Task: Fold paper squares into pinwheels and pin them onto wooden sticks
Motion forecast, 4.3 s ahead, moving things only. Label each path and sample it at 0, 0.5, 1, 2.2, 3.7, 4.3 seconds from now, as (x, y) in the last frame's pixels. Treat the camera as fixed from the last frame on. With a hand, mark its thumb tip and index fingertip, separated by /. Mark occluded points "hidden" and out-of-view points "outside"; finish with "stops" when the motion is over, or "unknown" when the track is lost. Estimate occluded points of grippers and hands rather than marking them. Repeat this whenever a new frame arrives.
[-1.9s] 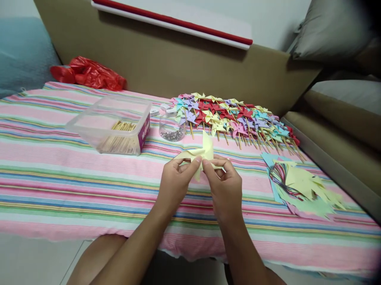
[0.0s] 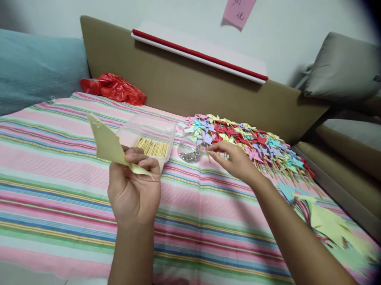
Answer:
yellow paper pinwheel: (118, 152) (81, 152) (86, 154) (228, 178) (248, 189) (250, 189)
small metal pin: hidden hidden hidden (246, 195) (252, 200) (252, 196)
left hand: (121, 147)/(117, 149) (102, 151)/(99, 154) (105, 151)/(102, 155) (227, 179)/(220, 188) (244, 194)/(240, 189) (248, 196)/(242, 193)
right hand: (211, 153)/(207, 153) (189, 154)/(188, 155) (191, 155)/(188, 155) (252, 198)/(249, 200) (258, 201)/(255, 204) (258, 198)/(255, 201)

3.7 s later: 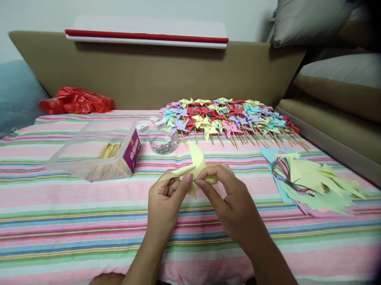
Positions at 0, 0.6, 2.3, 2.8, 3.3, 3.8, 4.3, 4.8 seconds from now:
yellow paper pinwheel: (194, 169) (197, 169) (215, 170) (241, 166) (248, 169) (273, 177) (264, 254) (284, 273)
small metal pin: (195, 180) (197, 176) (215, 170) (241, 167) (249, 170) hidden hidden hidden
thin wooden stick: hidden hidden hidden hidden hidden (228, 199) (212, 201) (218, 206)
left hand: (191, 175)/(192, 171) (195, 177)/(194, 174) (95, 126)/(99, 128) unknown
right hand: (201, 180)/(198, 184) (202, 176)/(201, 180) (223, 172)/(224, 162) (254, 168)/(249, 160) (263, 171)/(256, 162) (290, 182)/(267, 155) (268, 250)/(307, 226) unknown

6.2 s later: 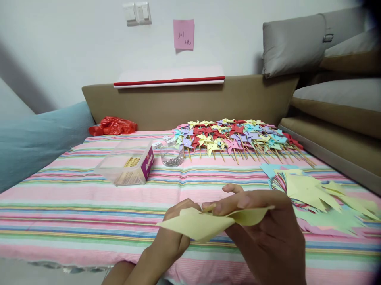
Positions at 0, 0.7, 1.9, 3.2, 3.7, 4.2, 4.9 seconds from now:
yellow paper pinwheel: (211, 222) (220, 193) (207, 176) (213, 124) hidden hidden hidden
thin wooden stick: (207, 209) hidden (199, 203) hidden hidden hidden hidden
left hand: (199, 220)/(205, 223) (191, 212)/(196, 216) (197, 206)/(198, 226) unknown
right hand: (223, 215)/(242, 209) (218, 195)/(216, 180) (232, 177)/(224, 167) (231, 142)/(230, 151) (222, 129)/(226, 127) (295, 172)/(294, 170) (309, 191)/(299, 189)

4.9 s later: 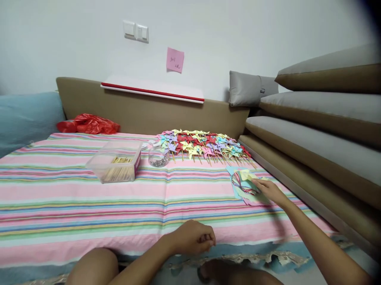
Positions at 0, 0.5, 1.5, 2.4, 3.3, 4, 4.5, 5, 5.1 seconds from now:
yellow paper square with slits: (249, 178) (262, 175) (169, 178) (163, 169) (164, 171) (169, 180) (171, 186) (176, 171) (175, 171)
left hand: (209, 247)/(215, 249) (205, 260)/(211, 263) (170, 176)/(169, 173) (163, 173)/(163, 167) (167, 175)/(167, 174) (173, 183)/(172, 178) (172, 187)/(173, 180) (174, 176)/(178, 175) (174, 176)/(177, 174)
right hand: (251, 181)/(247, 182) (271, 174)/(267, 169) (179, 167)/(175, 165) (170, 180)/(168, 181) (169, 179)/(170, 180) (172, 183)/(169, 179) (171, 183)/(169, 185) (179, 170)/(178, 167) (177, 171)/(176, 166)

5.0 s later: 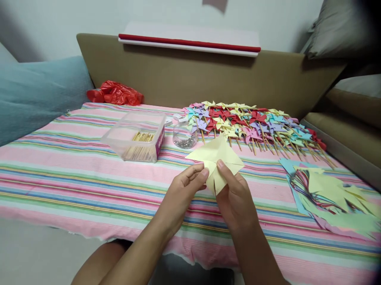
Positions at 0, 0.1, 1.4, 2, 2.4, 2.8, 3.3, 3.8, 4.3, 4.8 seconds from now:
yellow paper square with slits: (215, 162) (213, 162) (192, 162) (200, 161) (203, 162) stops
left hand: (211, 171)/(216, 168) (210, 170)/(214, 166) (193, 162)/(192, 167) (201, 165)/(197, 174) (205, 168)/(200, 175) (205, 167)/(202, 171) (205, 168)/(203, 173) (207, 169)/(202, 174) (204, 168)/(199, 177) (203, 169)/(199, 177)
right hand: (219, 160)/(214, 152) (216, 161)/(211, 152) (202, 184)/(198, 183) (210, 172)/(210, 174) (208, 171)/(209, 175) (211, 169)/(211, 173) (208, 171)/(209, 172) (208, 170)/(210, 172) (207, 171)/(209, 172) (206, 170)/(225, 155)

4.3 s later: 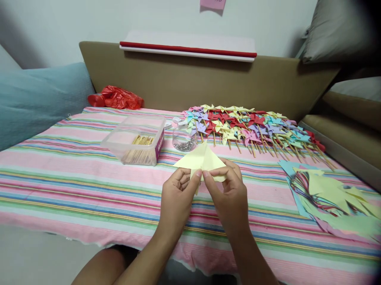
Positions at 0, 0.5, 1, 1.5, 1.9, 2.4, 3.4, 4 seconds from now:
yellow paper square with slits: (202, 164) (204, 166) (211, 172) (211, 167) (194, 166) (190, 165) (204, 168) (202, 167)
left hand: (203, 170)/(199, 180) (202, 172)/(199, 179) (203, 176)/(197, 160) (210, 171)/(207, 176) (192, 163)/(192, 168) (190, 164)/(190, 171) (207, 172)/(201, 181) (203, 169)/(197, 184)
right hand: (206, 173)/(208, 175) (205, 173)/(225, 157) (208, 173)/(205, 167) (210, 168)/(206, 163) (214, 168)/(220, 157) (201, 177)/(197, 177) (205, 171)/(210, 175) (204, 173)/(220, 167)

